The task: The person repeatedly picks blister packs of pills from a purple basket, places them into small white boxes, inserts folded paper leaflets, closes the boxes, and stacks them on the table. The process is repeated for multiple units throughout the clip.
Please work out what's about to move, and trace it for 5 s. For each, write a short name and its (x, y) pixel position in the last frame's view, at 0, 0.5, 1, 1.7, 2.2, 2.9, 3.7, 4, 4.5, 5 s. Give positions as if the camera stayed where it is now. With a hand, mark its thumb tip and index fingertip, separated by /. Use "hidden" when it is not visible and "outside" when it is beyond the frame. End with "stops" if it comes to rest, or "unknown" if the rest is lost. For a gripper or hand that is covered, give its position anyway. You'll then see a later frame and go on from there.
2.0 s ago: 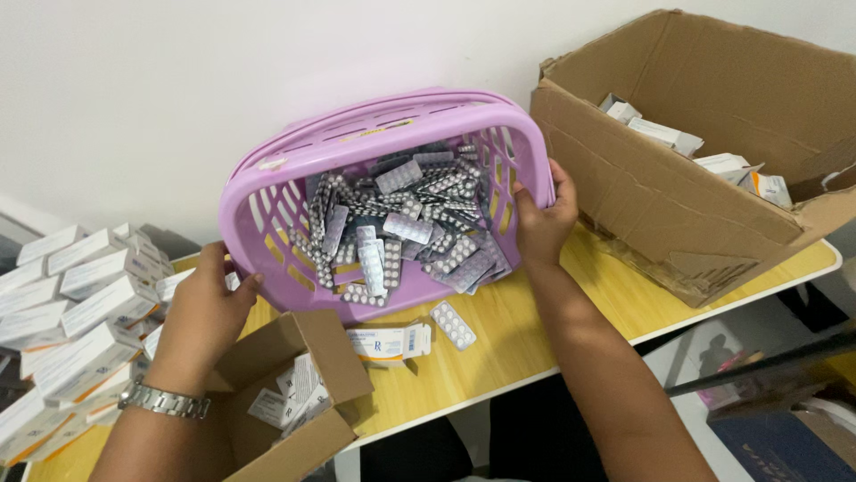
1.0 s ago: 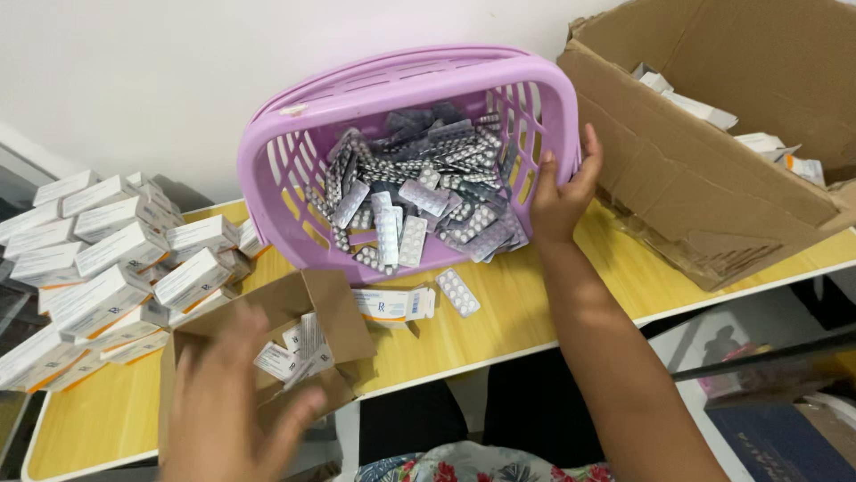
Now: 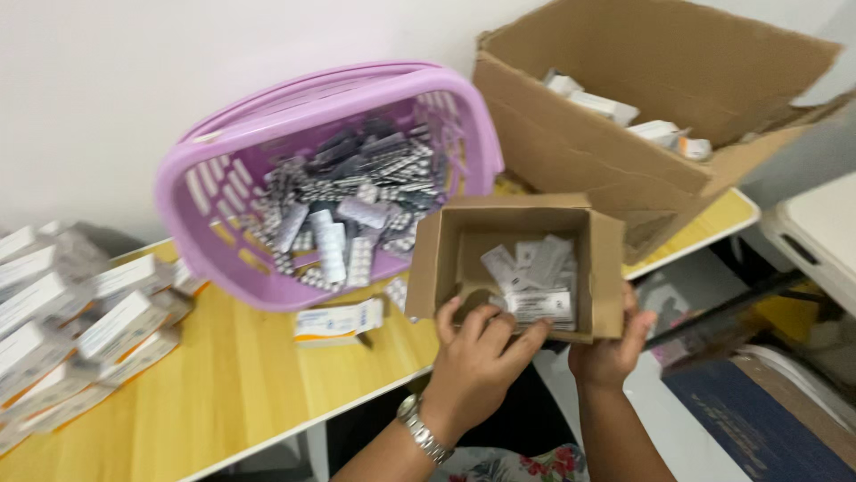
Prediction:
small brown cardboard box of leaflets: (516, 270) (546, 278) stops
small white medicine box with open flaps: (334, 321) (334, 321) (332, 325) (213, 337) (196, 355) stops
bunch of silver pill blister packs: (400, 295) (400, 295) (400, 295) (370, 328) (372, 354) (288, 280) (288, 287) (301, 287) (292, 284) (297, 288)
left hand: (518, 350)/(545, 324) (522, 341)/(548, 317) (317, 360)/(308, 308) (249, 354)/(207, 338) (246, 374)/(169, 381) (267, 271)/(297, 261) (256, 278)/(292, 265) (278, 275)/(305, 269) (296, 297)/(298, 255) (290, 274)/(312, 263)
right hand: (658, 311)/(604, 277) (659, 342)/(664, 329) (403, 353)/(398, 334) (381, 329)/(383, 330) (388, 361)/(396, 361) (313, 260)/(320, 237) (326, 248)/(326, 241) (308, 267)/(309, 258) (349, 315)/(355, 277) (349, 276)/(345, 250)

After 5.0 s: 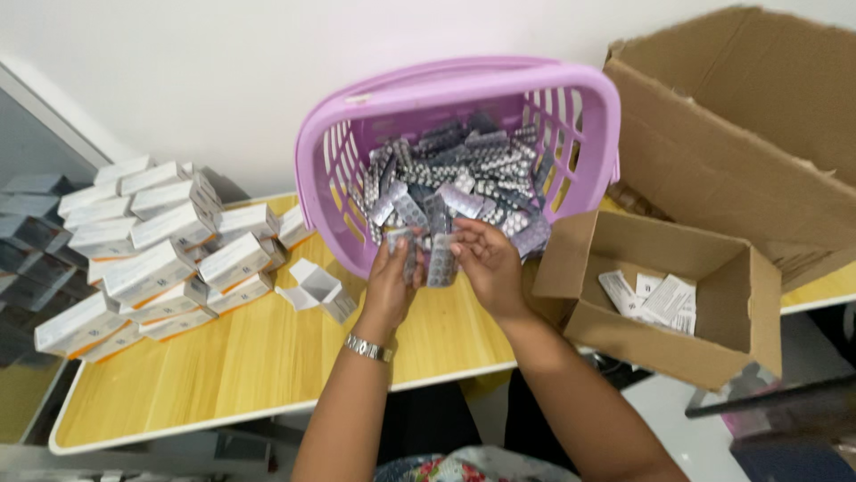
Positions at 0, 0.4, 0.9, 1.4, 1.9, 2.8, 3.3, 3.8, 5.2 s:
bunch of silver pill blister packs: (401, 252) (422, 257) (386, 240) (387, 242) (396, 249) (381, 241) (382, 245) (384, 245) (374, 242)
left hand: (401, 236)/(419, 231) (435, 258)/(437, 236) (423, 255)/(395, 218) (412, 241)/(400, 216) (391, 238)/(397, 217) (381, 240)/(375, 212) (374, 244)/(378, 216) (380, 245)/(385, 215) (389, 237)/(366, 209)
right hand: (455, 248)/(456, 223) (444, 249)/(445, 224) (454, 243)/(450, 223) (445, 233)/(439, 221) (427, 219)/(438, 187) (421, 229)/(414, 212) (436, 237)/(430, 238) (428, 219)/(422, 213) (412, 242)/(429, 224)

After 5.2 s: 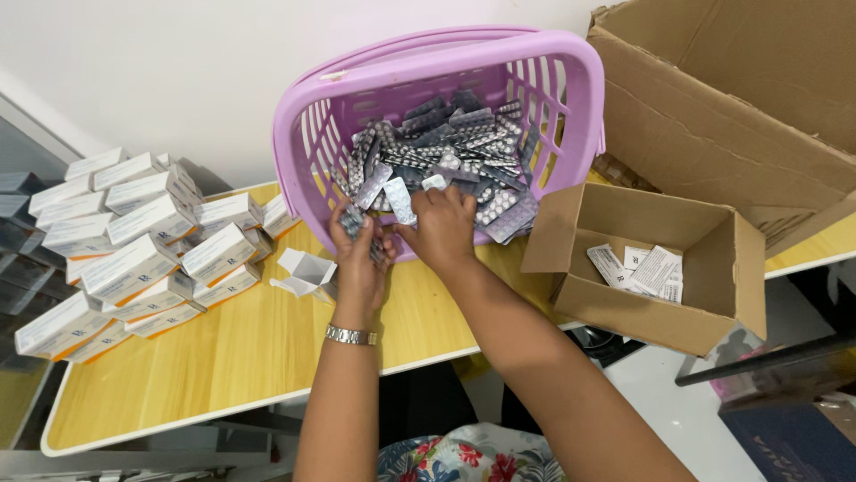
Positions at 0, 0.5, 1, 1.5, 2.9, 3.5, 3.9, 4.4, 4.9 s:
bunch of silver pill blister packs: (360, 230) (370, 225) (371, 225) (378, 232) hidden (434, 244) (466, 283) (424, 212) (412, 212)
left hand: (375, 224)/(351, 197) (383, 223)/(364, 196) (380, 219)/(358, 194) (394, 224)/(371, 199) (448, 251)/(439, 229) (437, 262)/(450, 229) (445, 294)/(449, 275) (423, 226)/(435, 199) (433, 223)/(426, 195)
right hand: (399, 229)/(415, 209) (420, 208)/(424, 200) (402, 238)/(410, 224) (437, 211)/(438, 188) (382, 279)/(388, 268) (348, 360)/(332, 313) (349, 327)/(321, 316) (373, 271)/(354, 245) (401, 321)/(373, 310)

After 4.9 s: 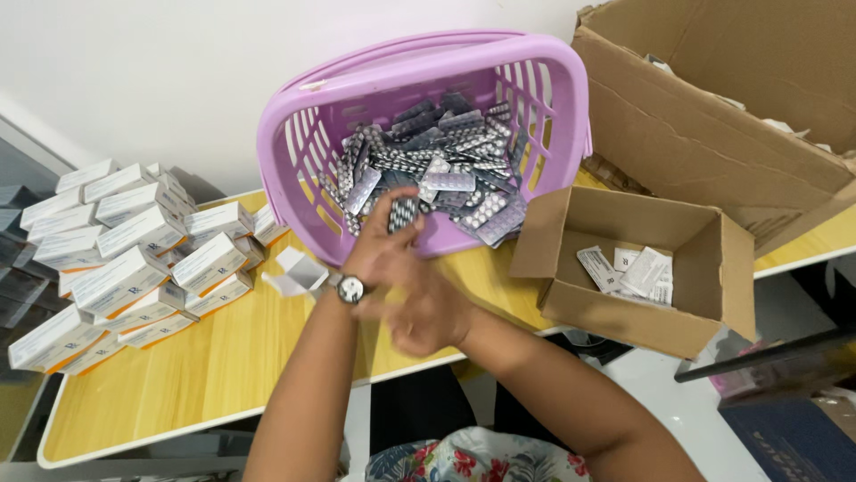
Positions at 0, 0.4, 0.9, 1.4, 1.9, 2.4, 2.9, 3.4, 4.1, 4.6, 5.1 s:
bunch of silver pill blister packs: (403, 214) (390, 233) (386, 225) (387, 228) (393, 229) (388, 233) (382, 228) (391, 231) (369, 230) stops
left hand: (423, 225)/(416, 196) (409, 250)/(399, 210) (408, 239)/(371, 191) (410, 240)/(382, 212) (413, 243)/(386, 212) (398, 240)/(394, 213) (405, 232)/(373, 198) (412, 235)/(397, 210) (383, 220)/(370, 201) (373, 221)/(362, 202) (377, 219)/(353, 196)
right hand: (390, 324)/(361, 314) (409, 202)/(401, 198) (390, 230)/(385, 200) (399, 226)/(389, 206) (391, 237)/(397, 209) (427, 174)/(424, 164) (405, 192)/(409, 181) (417, 188)/(425, 184) (402, 250)/(403, 247) (391, 255)/(396, 253) (388, 274)/(395, 251)

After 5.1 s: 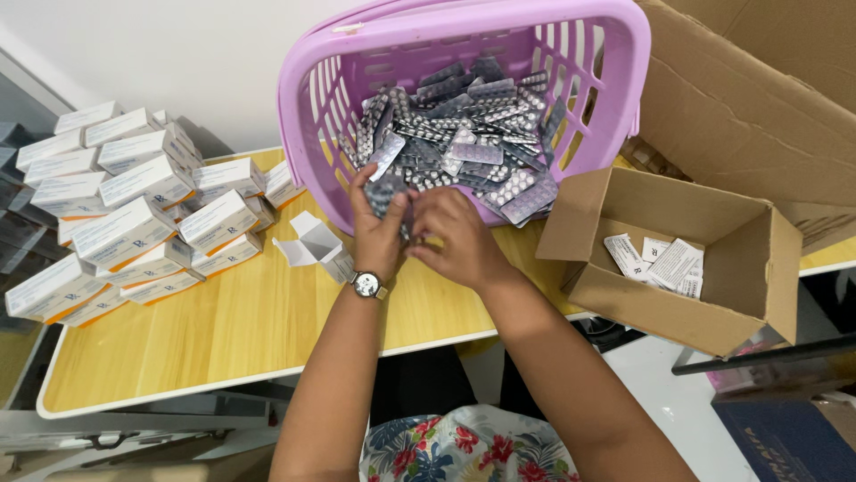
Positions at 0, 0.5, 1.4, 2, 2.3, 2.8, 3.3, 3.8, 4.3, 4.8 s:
bunch of silver pill blister packs: (387, 201) (416, 215) (393, 198) (388, 194) (378, 198) (378, 200) (387, 201) (395, 201) (384, 198) (394, 201)
left hand: (402, 193)/(376, 166) (434, 215)/(411, 170) (421, 205)/(397, 171) (411, 199)/(385, 166) (389, 194)/(376, 161) (382, 193)/(375, 165) (421, 208)/(386, 167) (422, 208)/(386, 161) (404, 202)/(376, 163) (415, 207)/(391, 168)
right hand: (410, 252)/(421, 228) (406, 252)/(420, 184) (449, 173)/(447, 148) (433, 177)/(442, 172) (415, 230)/(421, 228) (406, 236)/(418, 222) (468, 179)/(480, 143) (465, 170)/(456, 160) (419, 231)/(422, 221) (417, 246)/(432, 178)

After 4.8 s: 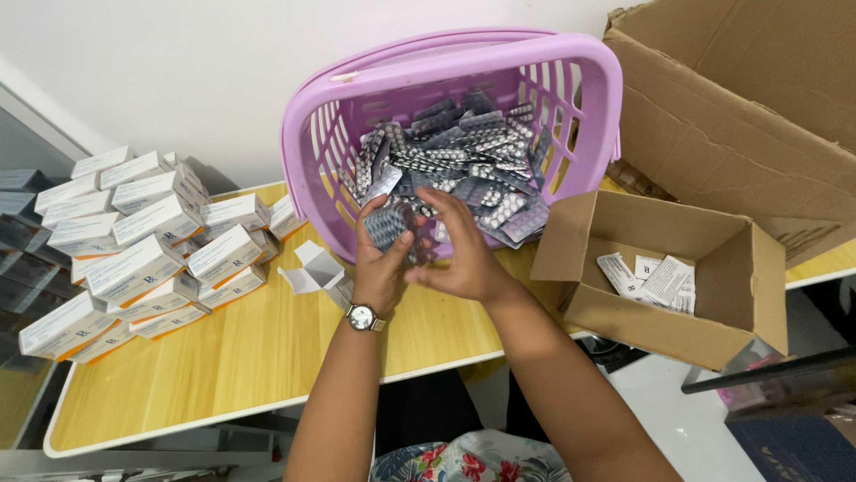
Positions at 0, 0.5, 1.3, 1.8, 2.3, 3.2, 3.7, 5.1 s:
small white medicine box with open flaps: (320, 272) (320, 272) (320, 272) (320, 272) (320, 272) (320, 274) (403, 325) (385, 314)
bunch of silver pill blister packs: (389, 228) (396, 230) (407, 237) (408, 237) (430, 244) (424, 254) (393, 296) (386, 303)
left hand: (409, 232)/(385, 197) (419, 241)/(390, 196) (427, 245)/(395, 196) (429, 246)/(396, 194) (440, 267)/(397, 195) (358, 287)/(330, 256) (417, 332)/(381, 294) (413, 323)/(388, 293)
right hand: (412, 270)/(423, 205) (414, 282)/(413, 205) (413, 277)/(408, 221) (413, 280)/(402, 213) (412, 254)/(406, 225) (414, 239)/(408, 220) (384, 299)/(386, 272) (419, 328)/(399, 277)

